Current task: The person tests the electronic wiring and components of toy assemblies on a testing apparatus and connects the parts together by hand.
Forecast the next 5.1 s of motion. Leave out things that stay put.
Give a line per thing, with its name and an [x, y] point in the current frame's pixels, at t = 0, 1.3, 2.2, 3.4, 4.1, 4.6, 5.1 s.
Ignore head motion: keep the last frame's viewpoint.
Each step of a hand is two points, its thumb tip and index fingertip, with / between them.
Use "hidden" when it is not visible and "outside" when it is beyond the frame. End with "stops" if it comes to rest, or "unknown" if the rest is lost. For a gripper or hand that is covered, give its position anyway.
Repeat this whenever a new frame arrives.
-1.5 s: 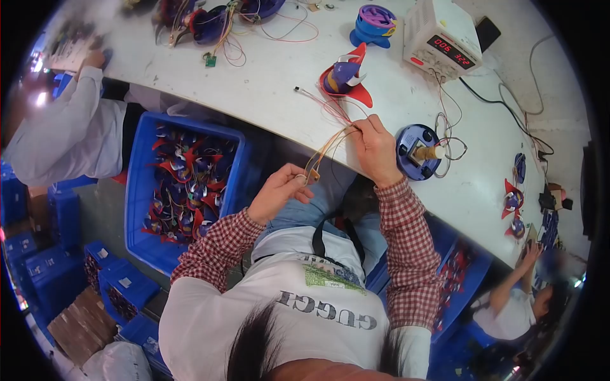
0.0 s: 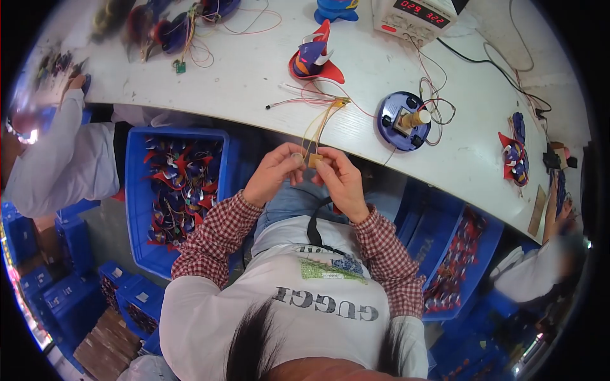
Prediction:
purple and red winged toy shell: [313, 59] [313, 59] [313, 59] [313, 59] [313, 59] [312, 59] [399, 106]
small circuit board with wires: [316, 143] [327, 146] [327, 146] [332, 120] [332, 120] [326, 128] [404, 166]
wired power test plug with white knob: [411, 120] [411, 120] [411, 120] [412, 133] [471, 146] stops
left hand: [299, 159]/[305, 156] [321, 165]/[321, 167] [322, 166]/[323, 168] [404, 144]/[408, 91] [312, 72]/[302, 23] [314, 79]/[314, 47] [393, 125]/[402, 96]
right hand: [318, 168]/[318, 154] [336, 175]/[334, 169] [334, 176]/[333, 170] [416, 144]/[424, 135] [474, 148]/[485, 138] [331, 105]/[340, 97] [423, 102]/[426, 101]

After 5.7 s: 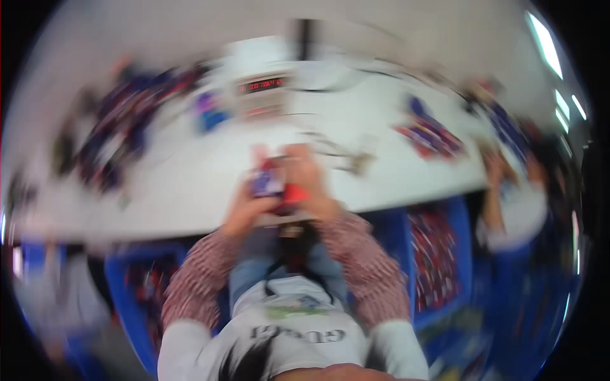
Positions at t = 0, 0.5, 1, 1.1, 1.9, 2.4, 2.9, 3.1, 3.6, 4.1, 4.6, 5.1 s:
purple and red winged toy shell: [272, 185] [115, 215] [109, 145] [115, 138] hidden hidden hidden hidden hidden hidden hidden hidden
round purple toy base: [289, 179] [133, 209] [131, 145] [136, 143] hidden hidden hidden hidden hidden hidden hidden hidden
small circuit board with wires: [290, 227] [153, 246] hidden hidden hidden hidden hidden hidden hidden hidden hidden hidden
purple and red winged toy shell: [416, 131] [416, 131] [416, 131] [416, 131] [419, 130] [412, 137] [391, 93] [402, 53] outside [210, 154] [210, 154] [217, 158]
round purple toy base: [416, 107] [416, 107] [416, 107] [416, 107] [416, 107] [411, 106] [421, 98] [448, 91] [479, 128] [317, 179] [308, 182] [306, 182]
small circuit board with wires: hidden hidden hidden hidden hidden [403, 108] [403, 117] [408, 90] [398, 92] [224, 224] [221, 208] [221, 208]
left hand: [274, 203]/[271, 177] [118, 222]/[112, 206] [99, 135]/[94, 123] [101, 131]/[94, 122] [413, 133]/[420, 116] [414, 147]/[422, 123] [402, 102]/[394, 77] [418, 54]/[400, 44] outside [213, 135]/[216, 144] [206, 133]/[206, 144] [201, 165]/[203, 158]
right hand: [276, 173]/[277, 157] [229, 213]/[229, 200] [236, 208]/[238, 196] [239, 209]/[241, 197] [437, 119]/[436, 118] [411, 102]/[417, 100] [416, 91]/[422, 91] [449, 84]/[451, 83] [486, 113]/[484, 107] [318, 179]/[313, 166] [283, 183]/[285, 172] [242, 167]/[246, 167]

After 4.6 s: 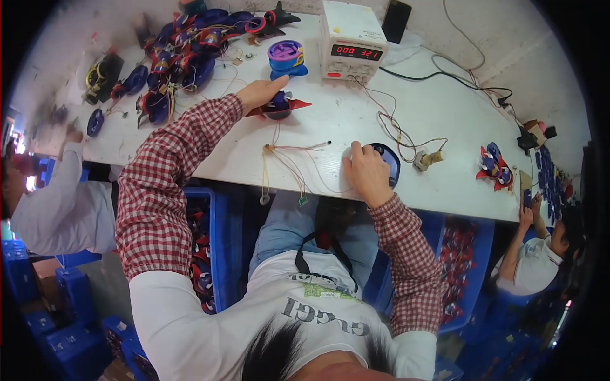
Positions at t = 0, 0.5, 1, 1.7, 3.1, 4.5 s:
wired power test plug with white knob: [428, 159] [428, 159] [428, 159] [429, 159] [385, 170] [385, 170]
left hand: [285, 82]/[279, 94] [272, 114]/[274, 107] [289, 133]/[288, 116] [363, 154]/[362, 139] [307, 206]/[306, 198] [307, 199]/[307, 194]
right hand: [352, 158]/[358, 147] [321, 129]/[321, 130] [309, 96]/[313, 92] [427, 157]/[429, 151] [384, 194]/[394, 178] [313, 199]/[315, 185]

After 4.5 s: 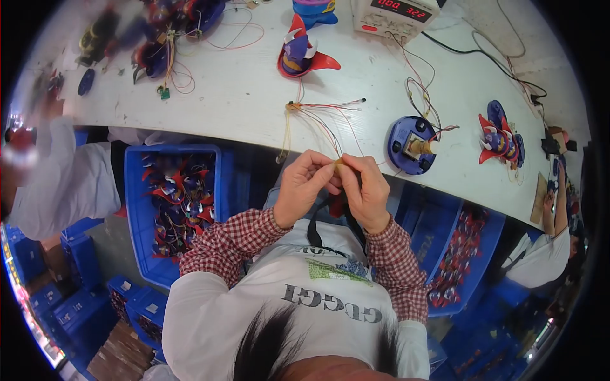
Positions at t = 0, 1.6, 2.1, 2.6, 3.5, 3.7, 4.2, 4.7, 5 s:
small circuit board with wires: [326, 138] [329, 133] [325, 129] [344, 138] [352, 121] [349, 118] [345, 112] stops
left hand: [332, 170]/[333, 165] [286, 123]/[285, 104] [286, 169]/[284, 157] [330, 162]/[335, 160] [335, 148]/[338, 152] [336, 146]/[339, 150] [337, 142]/[340, 147] [337, 140]/[341, 145] [336, 135]/[340, 139]
right hand: [340, 171]/[344, 156] [344, 153]/[342, 144] [346, 151]/[344, 144] [347, 157]/[346, 152] [348, 158]/[351, 152] [348, 157]/[352, 149] [349, 153]/[353, 146] [348, 150]/[353, 144] [347, 149]/[352, 140]

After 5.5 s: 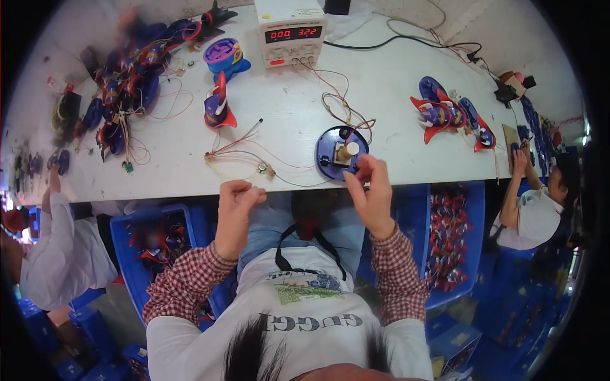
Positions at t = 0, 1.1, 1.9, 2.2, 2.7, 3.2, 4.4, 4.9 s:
wired power test plug with white knob: [346, 152] [397, 127] [392, 130] stops
purple and red winged toy shell: [218, 107] [218, 107] [223, 103] [224, 101] [324, 137] [304, 149] hidden hidden
round purple toy base: [341, 153] [341, 153] [341, 153] [341, 153] [344, 158] [315, 161] hidden hidden
small circuit board with wires: [248, 162] [248, 162] [228, 147] [242, 149] [336, 188] [268, 241] hidden hidden
left hand: [256, 190]/[250, 179] [307, 177]/[293, 137] [220, 121]/[217, 89] [226, 118]/[225, 95] [315, 158]/[318, 123] [303, 178]/[291, 132] [102, 152]/[98, 149] [432, 118]/[436, 99]
right hand: [348, 176]/[357, 159] [394, 125]/[398, 123] [206, 157]/[203, 146] [212, 150]/[210, 143] [356, 137]/[363, 134] [319, 140]/[322, 122] [440, 144]/[444, 139] [446, 127]/[451, 103]

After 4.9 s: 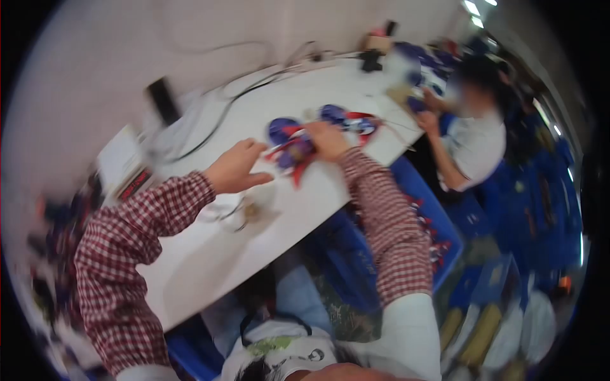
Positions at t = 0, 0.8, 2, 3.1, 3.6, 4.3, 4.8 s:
purple and red winged toy shell: [291, 157] [285, 156] [213, 88] [63, 286] [144, 300] [138, 264] [150, 267]
round purple toy base: [283, 130] [283, 130] [345, 73] [279, 234] [208, 285] [204, 263] [197, 272]
purple and red winged toy shell: [311, 145] [337, 152] [322, 159] stops
left hand: [266, 179]/[262, 155] [280, 171]/[281, 145] [206, 94]/[225, 63] [58, 293]/[44, 271] [143, 310]/[139, 289] [135, 271]/[138, 254] [146, 273]/[151, 254]
right hand: [315, 153]/[304, 128] [338, 158]/[341, 133] [341, 64]/[360, 76] [290, 230]/[281, 206] [224, 285]/[216, 285] [216, 275]/[211, 275] [202, 289]/[197, 279]

